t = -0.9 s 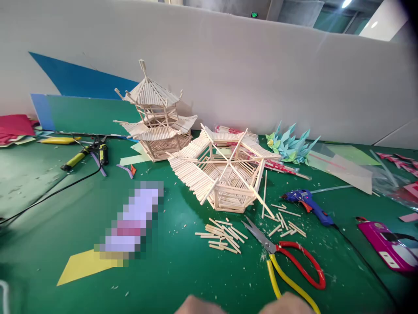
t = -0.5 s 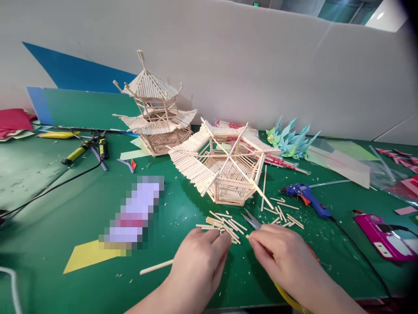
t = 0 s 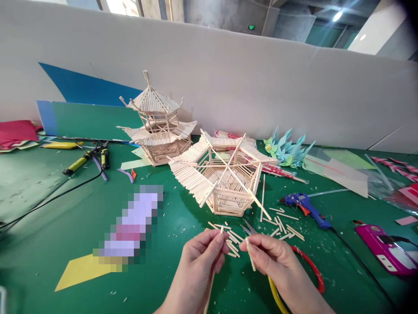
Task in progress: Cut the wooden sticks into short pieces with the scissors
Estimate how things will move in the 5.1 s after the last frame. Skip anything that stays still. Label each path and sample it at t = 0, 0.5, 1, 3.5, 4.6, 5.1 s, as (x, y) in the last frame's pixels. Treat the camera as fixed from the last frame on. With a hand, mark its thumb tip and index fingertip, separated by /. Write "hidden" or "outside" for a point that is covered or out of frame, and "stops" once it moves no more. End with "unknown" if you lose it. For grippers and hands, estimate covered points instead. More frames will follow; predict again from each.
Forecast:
scissors with red and yellow handles: (274, 256) (274, 256) (275, 256) hidden (287, 264) (287, 264)
long wooden stick: (213, 275) (225, 279) (218, 274) (221, 281) (233, 287) (232, 285)
short wooden stick: (251, 254) (238, 241) (230, 233) (237, 242) (239, 247) (238, 246)
left hand: (228, 232)/(231, 241) (237, 240)/(240, 259) (232, 237)/(234, 251) (239, 247)/(239, 259) (244, 251)/(250, 279) (245, 253)/(250, 278)
right hand: (248, 245)/(242, 257) (239, 239)/(234, 249) (287, 264)/(285, 253) unknown

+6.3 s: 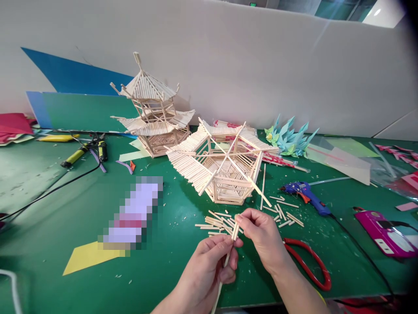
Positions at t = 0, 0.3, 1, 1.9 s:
scissors with red and yellow handles: (284, 249) (284, 249) (284, 249) (274, 245)
long wooden stick: (225, 267) (224, 267) (215, 249) (206, 238)
short wooden stick: (236, 231) (236, 230) (245, 221) hidden
left hand: (235, 238)/(244, 247) (237, 238)/(243, 248) (225, 232)/(230, 241) (215, 233)/(221, 238)
right hand: (235, 215)/(241, 229) (235, 215)/(240, 227) (245, 212)/(246, 224) (274, 238)/(273, 241)

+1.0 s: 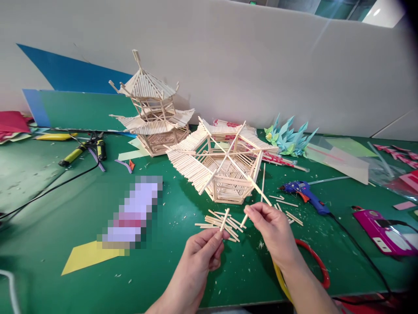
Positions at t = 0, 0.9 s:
scissors with red and yellow handles: (286, 253) (275, 244)
long wooden stick: (215, 249) (207, 238)
left hand: (225, 232)/(231, 240) (216, 232)/(221, 238)
right hand: (245, 211)/(247, 223) (274, 237)/(273, 240)

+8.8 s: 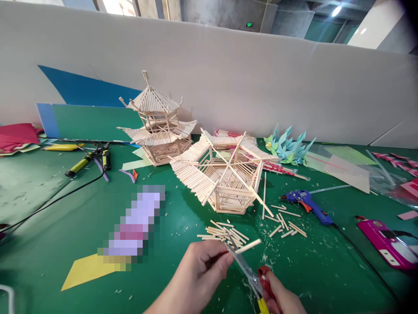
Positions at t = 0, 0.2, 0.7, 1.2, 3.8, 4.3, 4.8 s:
long wooden stick: (230, 256) (231, 252) (231, 255) (214, 241) hidden (186, 274) (218, 241)
left hand: (236, 255)/(238, 275) (236, 256)/(242, 273) (239, 253)/(233, 281) (219, 240)/(220, 252) unknown

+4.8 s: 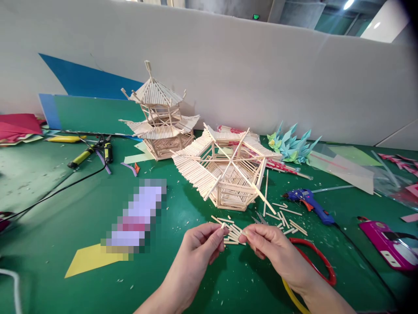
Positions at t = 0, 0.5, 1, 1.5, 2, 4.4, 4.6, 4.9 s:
scissors with red and yellow handles: (287, 249) (287, 249) (287, 249) (287, 249) (287, 249) hidden (277, 258) (286, 250)
long wooden stick: (219, 235) (221, 258) (220, 259) (218, 253) (218, 260) (217, 251) (217, 258) (218, 260)
short wooden stick: (240, 233) (237, 243) (235, 237) (235, 238) (235, 237) (237, 242) (237, 241) (233, 236)
left hand: (230, 227)/(232, 240) (233, 231)/(236, 244) (238, 236)/(234, 252) (236, 237)/(231, 252) (236, 239)/(231, 254) (238, 243)/(231, 257) (236, 242)/(231, 255) (232, 238)/(229, 252)
right hand: (246, 230)/(239, 245) (237, 233)/(238, 248) (245, 227)/(240, 225) (247, 227)/(242, 230) (242, 231)/(240, 244) unknown

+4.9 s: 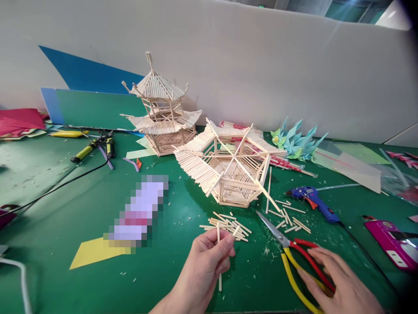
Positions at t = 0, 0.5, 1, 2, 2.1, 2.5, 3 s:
long wooden stick: (219, 256) (225, 262) (218, 259) (225, 260) (225, 260) (230, 251) (230, 249)
short wooden stick: (235, 233) (246, 233) (231, 240) (232, 232) (233, 232) (236, 231) (236, 231)
left hand: (234, 235)/(231, 248) (235, 236)/(240, 246) (226, 235)/(232, 248) (233, 237)/(242, 260) (234, 237)/(242, 259) (233, 237)/(243, 249) (236, 241)/(242, 251)
right hand: (304, 269)/(308, 250) (247, 227)/(244, 236) (232, 229)/(233, 243) (230, 231)/(231, 240) (230, 230)/(233, 241) (233, 220)/(241, 234) (234, 219)/(242, 233)

